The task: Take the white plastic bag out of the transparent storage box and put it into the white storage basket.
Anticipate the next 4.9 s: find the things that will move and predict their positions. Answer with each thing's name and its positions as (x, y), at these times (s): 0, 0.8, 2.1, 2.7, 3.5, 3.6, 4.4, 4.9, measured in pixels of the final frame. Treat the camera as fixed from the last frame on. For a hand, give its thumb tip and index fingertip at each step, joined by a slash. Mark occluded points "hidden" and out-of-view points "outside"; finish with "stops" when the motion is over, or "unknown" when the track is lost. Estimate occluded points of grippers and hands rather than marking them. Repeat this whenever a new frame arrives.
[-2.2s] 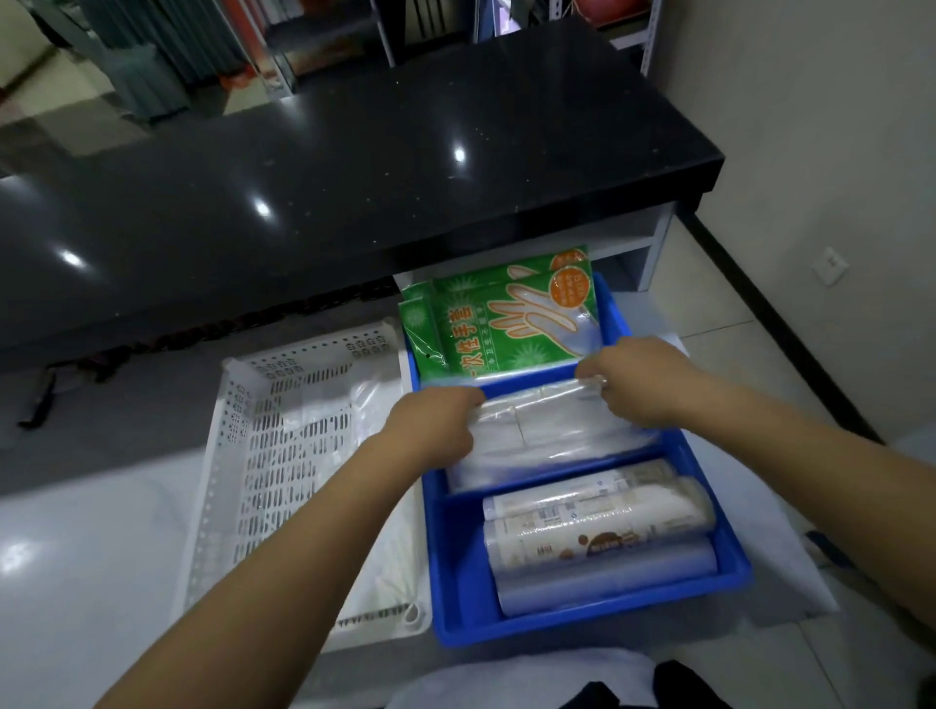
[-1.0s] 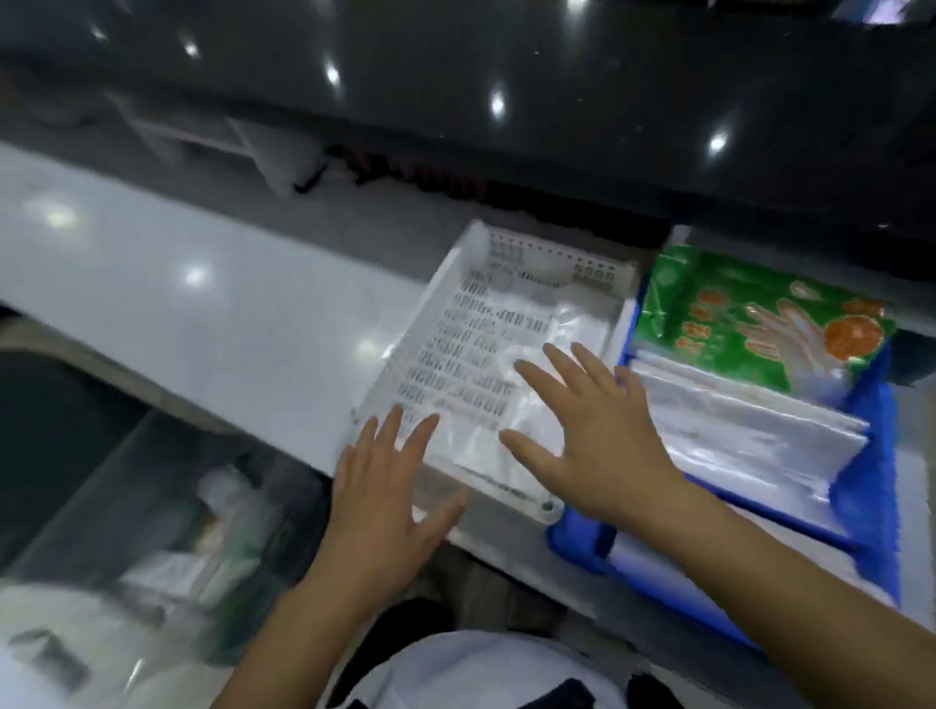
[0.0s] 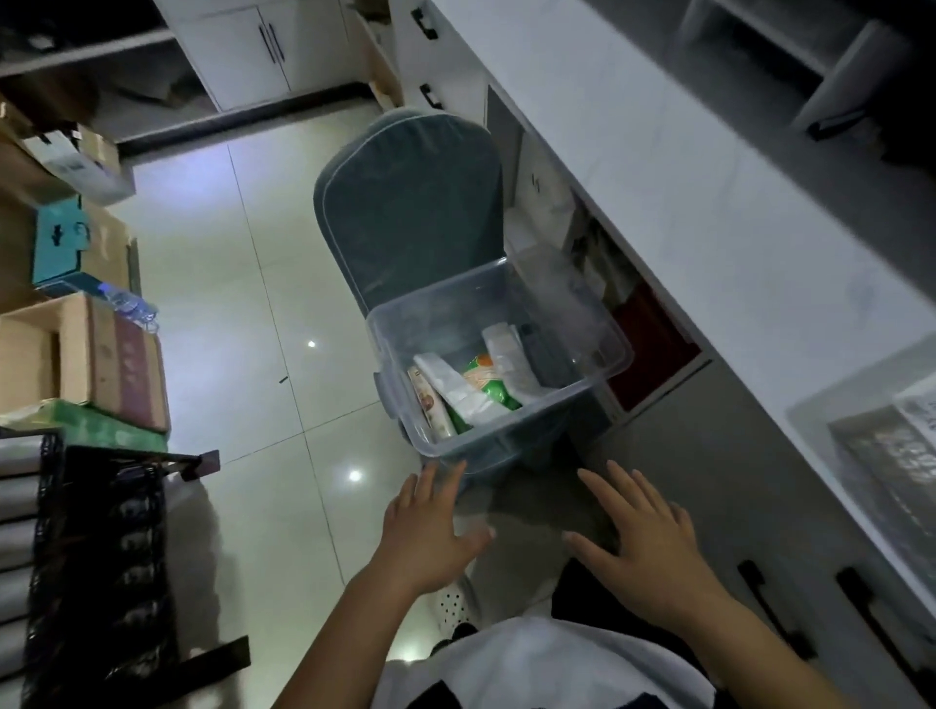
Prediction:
white plastic bag bundle: (461, 390) (461, 390) (478, 292) (613, 341) outside outside outside outside
left hand: (495, 524)/(462, 453) (471, 377)/(453, 390) (469, 295)/(469, 281) (599, 269)/(623, 264) outside outside outside outside
right hand: (565, 530)/(580, 463) (515, 395)/(521, 374) (501, 316)/(506, 299) (611, 421)/(609, 401) outside outside outside (913, 413)/outside

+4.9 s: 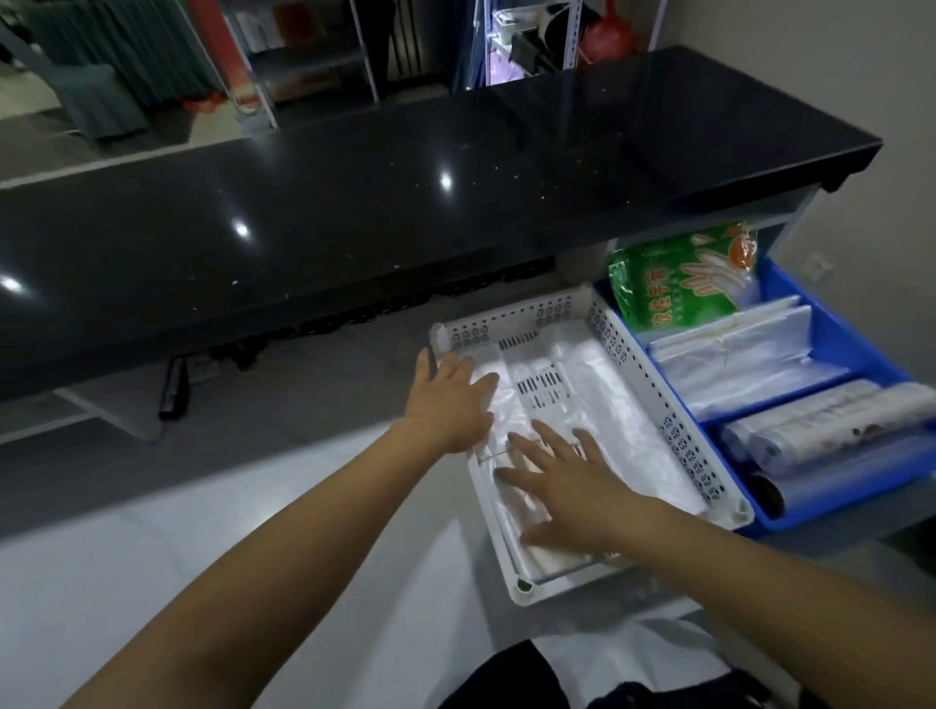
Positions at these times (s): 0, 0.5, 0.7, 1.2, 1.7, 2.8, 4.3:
left hand: (492, 406)/(492, 370) (510, 411)/(501, 365) (511, 410)/(501, 365) (499, 409)/(474, 359) outside outside outside
right hand: (517, 534)/(493, 460) (522, 560)/(495, 466) (521, 561)/(495, 466) (532, 522)/(506, 458) outside outside outside

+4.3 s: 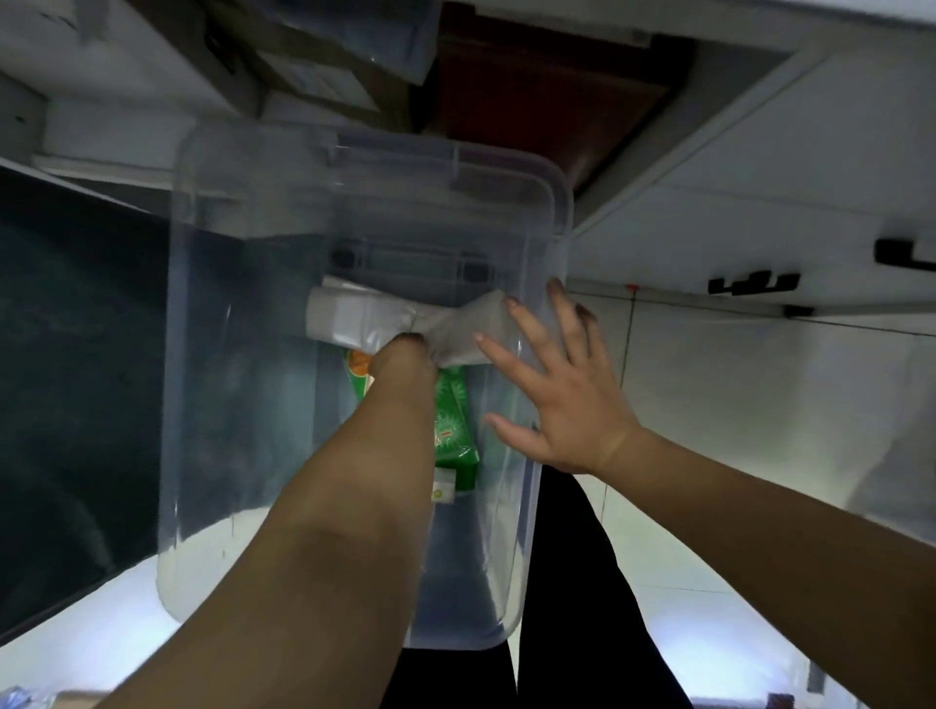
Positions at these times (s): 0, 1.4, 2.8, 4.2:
white plastic bag bundle: (409, 325) hidden hidden outside
left hand: (414, 341)/(415, 346) outside unknown

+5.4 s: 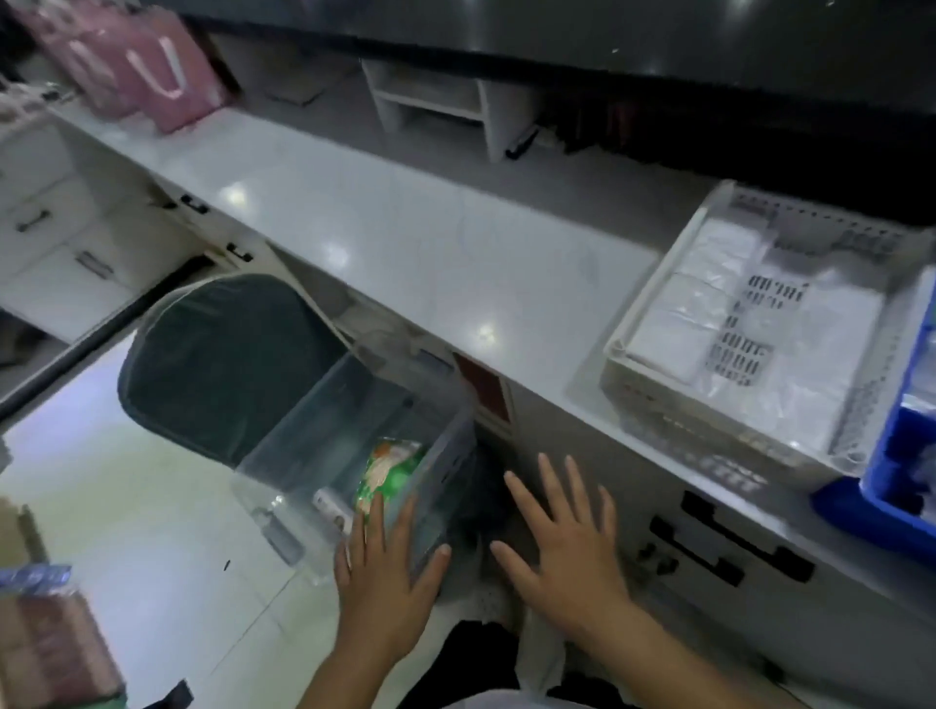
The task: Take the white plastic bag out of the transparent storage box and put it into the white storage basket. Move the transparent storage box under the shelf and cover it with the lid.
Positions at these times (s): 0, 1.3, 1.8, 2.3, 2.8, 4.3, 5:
transparent storage box: (358, 460) (358, 460) (309, 493) (298, 515) (353, 568) outside outside
left hand: (439, 547)/(407, 492) (267, 523)/(276, 527) (164, 583)/(179, 581) (137, 583)/(157, 587) (228, 498)/(236, 509) unknown
right hand: (493, 541)/(508, 469) (341, 508)/(363, 474) (328, 397)/(353, 396) (370, 384)/(371, 427) (497, 615)/(465, 633) unknown

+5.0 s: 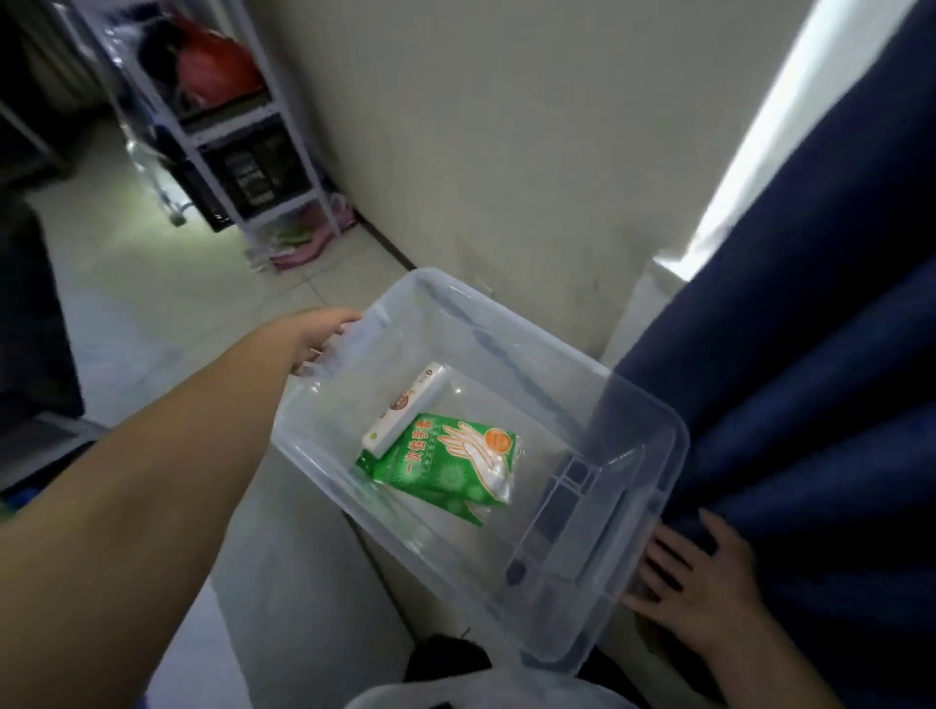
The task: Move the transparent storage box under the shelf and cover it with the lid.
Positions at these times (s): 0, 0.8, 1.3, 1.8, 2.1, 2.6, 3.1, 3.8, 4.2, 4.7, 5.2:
transparent storage box: (480, 465) (274, 209) (194, 164) (52, 171) outside outside (40, 118) (122, 201) (148, 212) stops
left hand: (362, 314)/(355, 338) (134, 149)/(148, 186) (57, 145)/(78, 176) outside outside outside outside (116, 168)/(118, 177) (136, 187)/(144, 187) (156, 182)/(164, 164) (187, 165)/(197, 162)
right hand: (682, 498)/(634, 518) (376, 138)/(372, 171) (265, 98)/(261, 120) (104, 98)/(113, 121) (46, 74)/(55, 98) (69, 68)/(62, 87) (92, 100)/(85, 116) (138, 197)/(137, 214) (157, 211)/(155, 217) (135, 221)/(157, 221) (144, 229)/(160, 223)

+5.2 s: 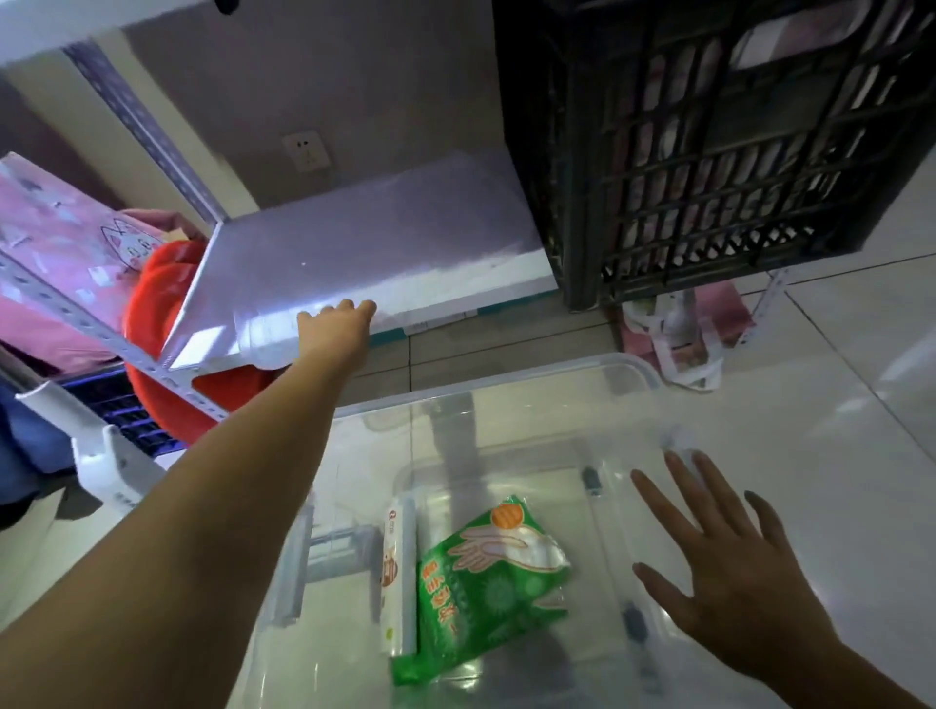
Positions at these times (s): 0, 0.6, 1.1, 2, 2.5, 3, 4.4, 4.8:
transparent box lid: (388, 263) (263, 330) (423, 631) (484, 551) (481, 567) (469, 581) (484, 555) (480, 575)
left hand: (349, 339)/(366, 307) (88, 405)/(140, 275) (286, 392)/(315, 336) (337, 422)/(304, 387) (288, 555)/(275, 541) (358, 514)/(314, 461) (531, 599)/(505, 513) (535, 614)/(512, 523)
right hand: (641, 567)/(645, 476) (622, 493)/(703, 361) (725, 429)/(737, 364) (554, 466)/(564, 397) (432, 600)/(430, 512) (460, 564)/(462, 471) (674, 484)/(712, 481) (725, 561)/(754, 551)

